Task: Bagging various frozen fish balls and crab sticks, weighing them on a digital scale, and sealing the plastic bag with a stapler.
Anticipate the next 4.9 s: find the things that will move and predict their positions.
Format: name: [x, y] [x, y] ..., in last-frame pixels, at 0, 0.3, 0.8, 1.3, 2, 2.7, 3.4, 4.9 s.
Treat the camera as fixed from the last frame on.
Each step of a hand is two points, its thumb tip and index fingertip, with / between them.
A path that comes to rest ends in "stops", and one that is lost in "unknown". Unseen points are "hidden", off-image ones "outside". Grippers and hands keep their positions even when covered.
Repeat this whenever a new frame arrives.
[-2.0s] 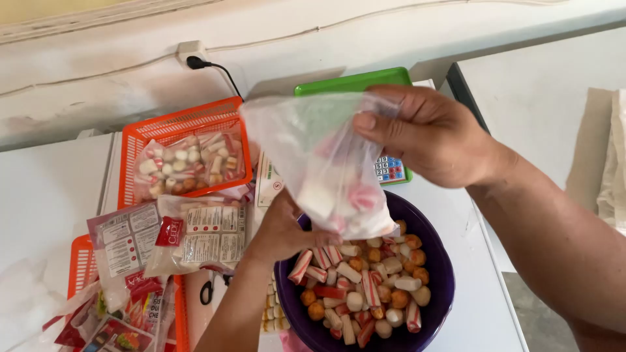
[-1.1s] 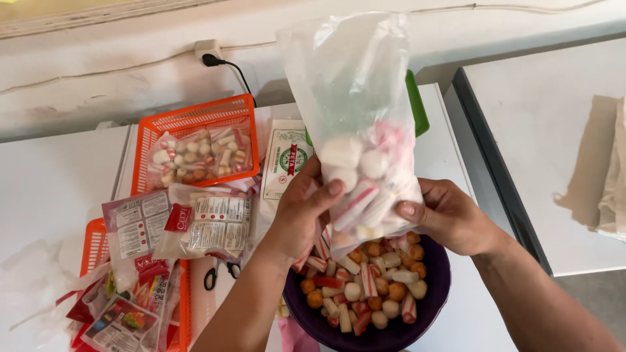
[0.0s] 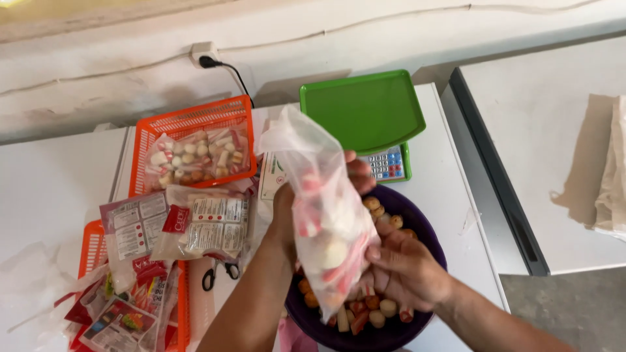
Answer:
clear plastic bag of fish balls and crab sticks: [319, 213] [314, 195] [319, 193] [317, 164] [310, 182] [335, 179] [362, 192] [357, 175]
left hand: [316, 181]/[345, 158] [301, 163]/[330, 128] [309, 161]/[344, 121] [319, 185]/[315, 155] [297, 172]/[308, 171] [305, 159]/[334, 160] [337, 171]/[329, 152] [318, 138]/[311, 101]
right hand: [373, 248]/[347, 220] [374, 238]/[361, 212] [364, 250]/[350, 211] [370, 219]/[369, 197] [381, 239]/[371, 222] [383, 237]/[367, 214] [407, 194]/[366, 192] [404, 210]/[367, 184]

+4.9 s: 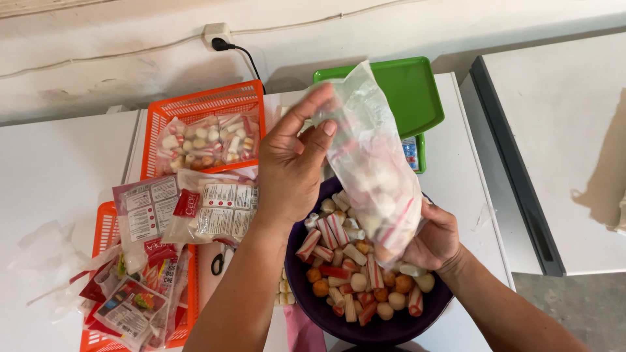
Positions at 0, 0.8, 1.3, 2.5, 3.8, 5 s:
clear plastic bag of fish balls and crab sticks: [374, 171] [305, 173] [282, 178] [285, 180] [294, 186] [314, 185]
left hand: [335, 131]/[329, 93] [308, 172]/[298, 146] [278, 184]/[276, 165] [282, 182]/[281, 168] [282, 184]/[282, 173] [276, 157]/[310, 163]
right hand: [421, 208]/[382, 180] [391, 200]/[380, 201] [340, 255]/[349, 233] [352, 247]/[340, 223] [362, 231]/[355, 230] [365, 216]/[363, 221]

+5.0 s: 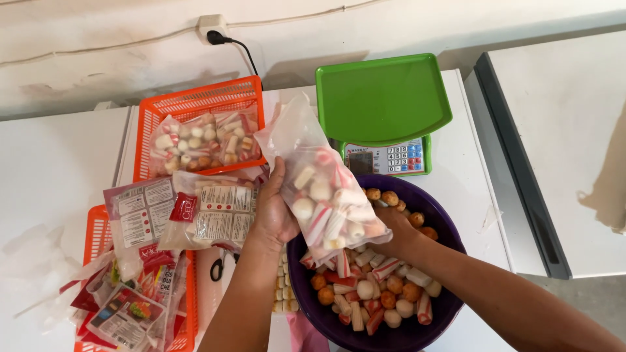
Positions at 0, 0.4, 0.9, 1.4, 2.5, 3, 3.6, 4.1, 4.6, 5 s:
clear plastic bag of fish balls and crab sticks: [318, 182] [318, 177] [347, 171] [399, 220] [370, 184] [371, 217] [359, 230] [374, 223] stops
handful of yellow-orange fish cake pieces: hidden hidden hidden hidden hidden hidden hidden [448, 197] [371, 192] [370, 202]
left hand: [279, 154]/[314, 159] [271, 151]/[305, 151] [326, 148]/[354, 176] [381, 219]/[375, 148] [365, 239]/[361, 204] [372, 247]/[367, 212] [340, 193]/[346, 191] [360, 209]/[361, 209] [367, 210]/[368, 212] [360, 205]/[363, 209]
right hand: [369, 213]/[366, 217] [367, 210]/[352, 218] [407, 179]/[365, 194] [421, 219]/[362, 226] [410, 249]/[384, 218] [405, 248]/[394, 243] [397, 256]/[389, 252] [438, 182]/[421, 172] [378, 208]/[375, 182] [391, 210]/[387, 185]

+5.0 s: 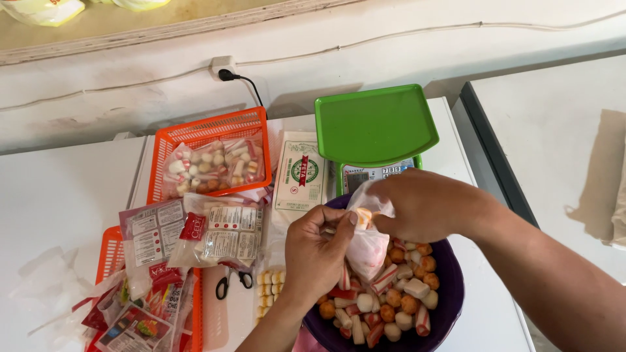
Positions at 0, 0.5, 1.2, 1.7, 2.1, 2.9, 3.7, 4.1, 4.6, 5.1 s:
clear plastic bag of fish balls and crab sticks: [367, 237] [339, 195] [357, 193] [377, 197] [387, 215] [357, 163] [381, 118] [388, 99] [387, 97] [379, 111]
handful of yellow-orange fish cake pieces: [363, 217] [362, 203] [359, 172] hidden hidden hidden hidden hidden hidden hidden
left hand: [353, 219]/[356, 223] [284, 164]/[306, 145] [369, 241]/[359, 197] [374, 245]/[364, 198] [388, 255]/[383, 213] [371, 222]/[356, 177] [375, 162]/[355, 126] [338, 222]/[330, 199] [335, 216]/[332, 198] [354, 209]/[315, 163]
right hand: [382, 224]/[378, 201] [363, 195]/[364, 198] [388, 174]/[384, 178] [401, 179]/[373, 163] [347, 178]/[332, 180] [427, 218]/[394, 118] [380, 165]/[379, 123] [383, 125]/[389, 91] [387, 104]/[391, 91] [371, 125]/[385, 106]

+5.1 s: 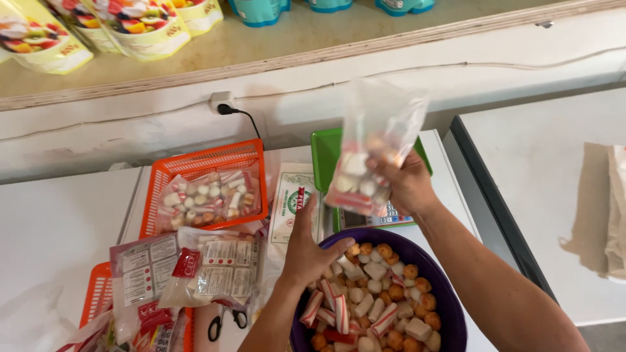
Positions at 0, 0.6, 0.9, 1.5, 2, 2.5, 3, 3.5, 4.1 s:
clear plastic bag of fish balls and crab sticks: [374, 149] [307, 197] [309, 215] [316, 256] [308, 258] stops
purple bowl of fish balls and crab sticks: [379, 313] [380, 309] [376, 309] [373, 324] stops
left hand: [352, 242]/[314, 196] [335, 245]/[327, 222] [336, 260]/[316, 229] [336, 302]/[319, 263] [328, 298]/[314, 271] stops
right hand: [367, 162]/[379, 145] [392, 253]/[395, 225] [404, 266]/[402, 235] [419, 254]/[418, 242] [414, 199]/[409, 194] [408, 200]/[405, 194] [406, 197]/[398, 195] [409, 192]/[397, 191] [411, 191]/[398, 192]

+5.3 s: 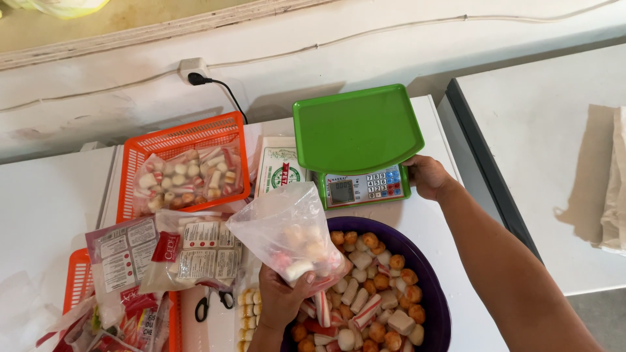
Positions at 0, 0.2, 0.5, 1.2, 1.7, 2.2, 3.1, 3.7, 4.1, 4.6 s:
clear plastic bag of fish balls and crab sticks: [289, 238] [288, 238] [293, 239] [314, 274] [349, 261] [371, 284] [375, 288] [373, 319] [381, 329] [393, 189]
left hand: [308, 277]/[296, 252] [308, 277]/[296, 253] [311, 278]/[297, 254] [345, 301]/[324, 257] [332, 276]/[324, 247] [352, 289]/[359, 275] [337, 291]/[346, 278] [345, 347]/[350, 273] [352, 324]/[351, 288] [323, 283]/[315, 262]
right hand: [406, 162]/[396, 161] [406, 163]/[395, 162] [417, 176]/[434, 158] [347, 303]/[335, 265] [355, 301]/[345, 262] [383, 308]/[381, 315] [379, 314]/[373, 288] [386, 326]/[360, 304] [375, 333]/[345, 311] [414, 196]/[400, 193]

